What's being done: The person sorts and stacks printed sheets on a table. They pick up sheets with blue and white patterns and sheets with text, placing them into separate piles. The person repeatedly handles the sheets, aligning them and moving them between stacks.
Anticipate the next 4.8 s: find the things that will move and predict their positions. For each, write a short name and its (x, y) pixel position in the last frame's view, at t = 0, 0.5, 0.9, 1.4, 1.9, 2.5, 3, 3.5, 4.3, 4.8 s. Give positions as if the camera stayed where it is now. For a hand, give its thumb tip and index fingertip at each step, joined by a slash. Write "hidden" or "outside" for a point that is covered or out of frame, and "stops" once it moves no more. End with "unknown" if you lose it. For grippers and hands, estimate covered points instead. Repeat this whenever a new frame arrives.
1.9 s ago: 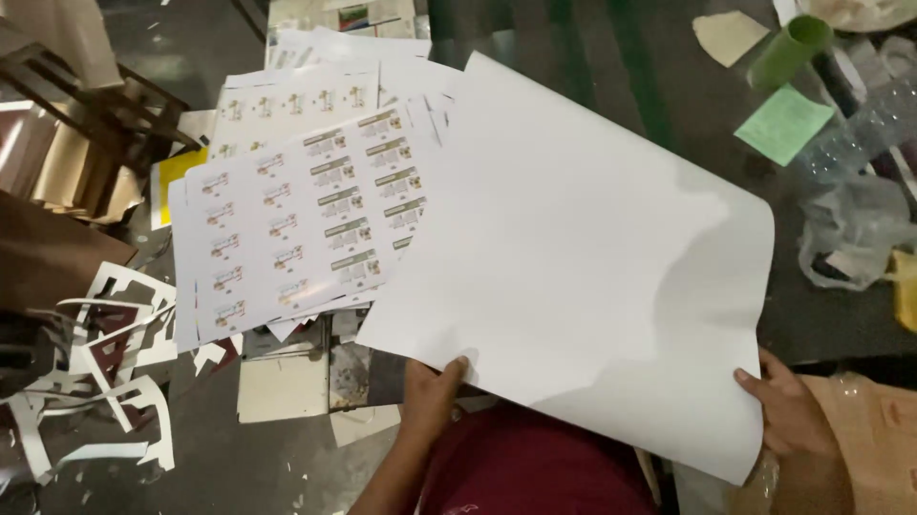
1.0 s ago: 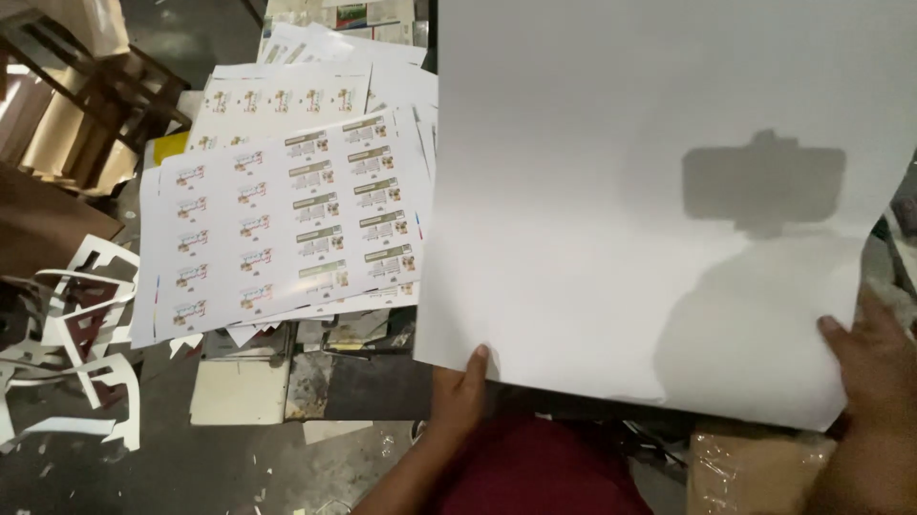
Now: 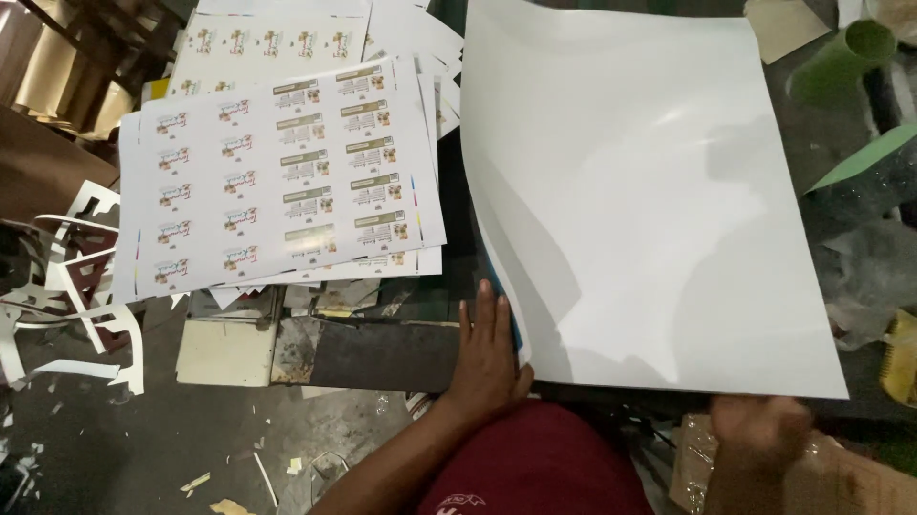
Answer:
large sheet with blue stripes and white back: (638, 207) (623, 183) (612, 196) (616, 201) (614, 166) (617, 176) (617, 194) (600, 176) (510, 100) (461, 59)
left hand: (531, 362)/(501, 297) (550, 341)/(531, 274) (505, 339)/(473, 280) (485, 345)/(475, 304) (568, 307)/(561, 254) (542, 305)/(551, 261) (492, 342)/(472, 292) (564, 383)/(548, 304) unknown
right hand: (793, 398)/(782, 317) (686, 332)/(719, 321) (714, 346)/(752, 336) (735, 360)/(759, 347) (609, 306)/(618, 265) (619, 324)/(634, 288) (642, 383)/(659, 335) (704, 353)/(703, 341) (752, 211)/(739, 214) (649, 246)/(648, 219)

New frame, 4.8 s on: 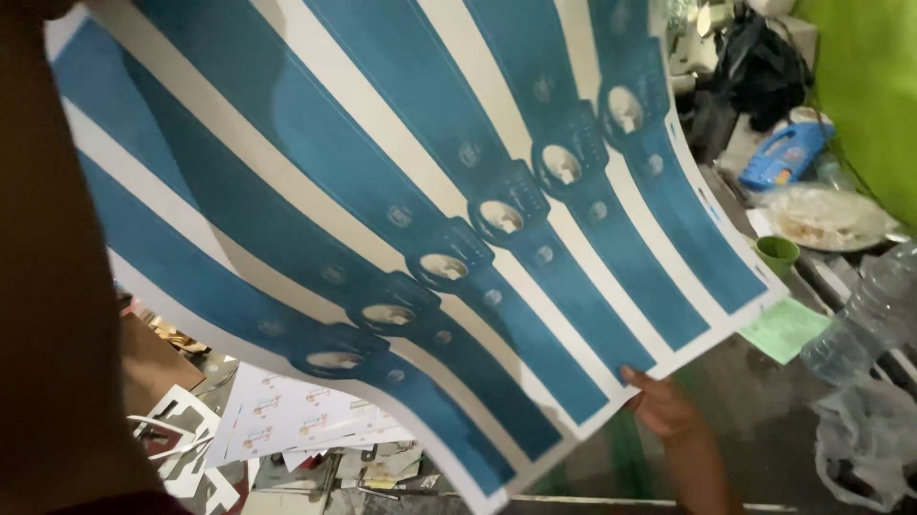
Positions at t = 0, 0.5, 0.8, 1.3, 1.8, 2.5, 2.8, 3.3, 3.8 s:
large sheet with blue stripes and white back: (466, 243) (594, 229) (602, 220) (609, 237) (581, 234) (569, 234) (571, 233) (574, 238) (561, 206)
pile of white printed label sheets: (308, 415) (308, 415) (308, 415) (315, 331) (325, 321) (323, 324) (321, 321) (325, 321) (330, 312)
right hand: (631, 375)/(626, 354) (691, 414)/(704, 393) (687, 370)/(705, 352) (648, 370)/(659, 351) (637, 361)/(649, 348) (634, 335)/(639, 323) (653, 340)/(657, 331) (628, 361)/(635, 350) (608, 299)/(615, 291)

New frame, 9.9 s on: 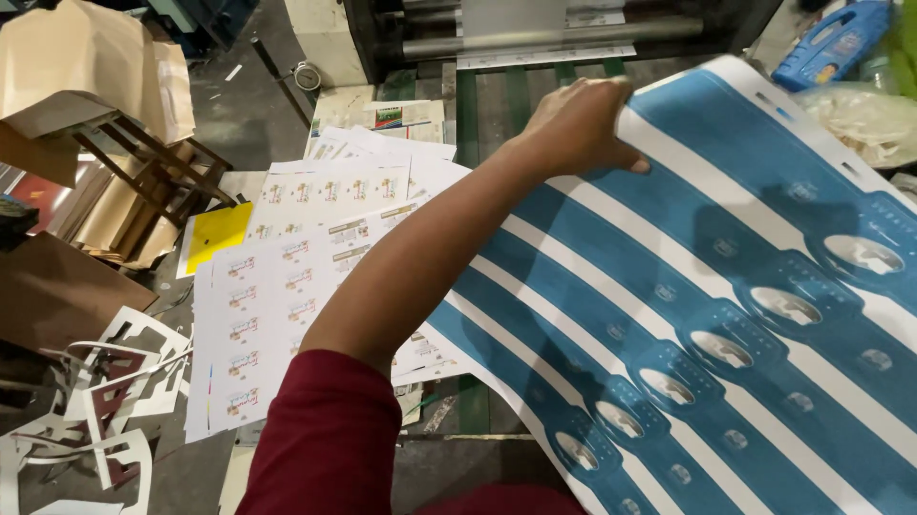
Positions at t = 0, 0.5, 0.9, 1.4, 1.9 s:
large sheet with blue stripes and white back: (698, 365) (693, 218) (658, 149) (606, 168) (594, 171)
left hand: (644, 166)/(631, 100) (547, 169)/(507, 76) (337, 310)/(288, 282) (261, 434)/(231, 455) (291, 436)/(270, 456)

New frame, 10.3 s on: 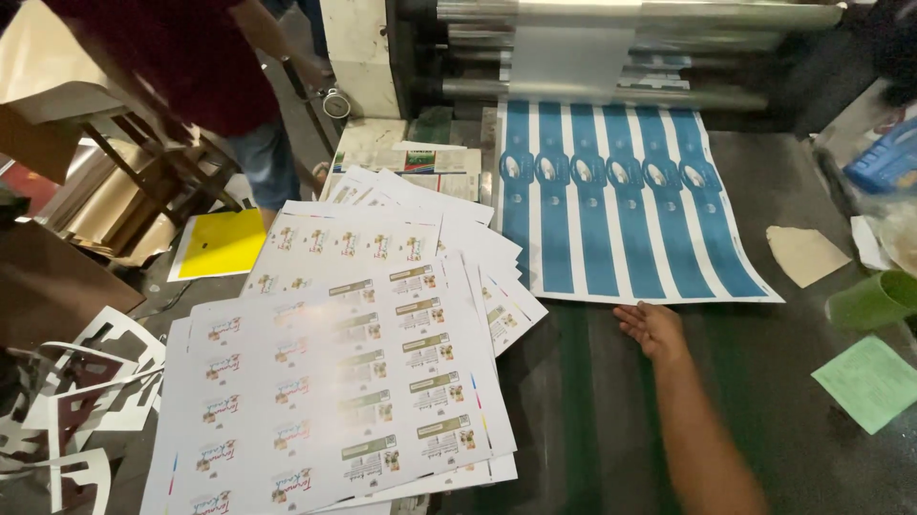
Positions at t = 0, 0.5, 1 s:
right hand: (641, 303)/(632, 300) (641, 298)/(632, 303) (633, 373)/(618, 369)

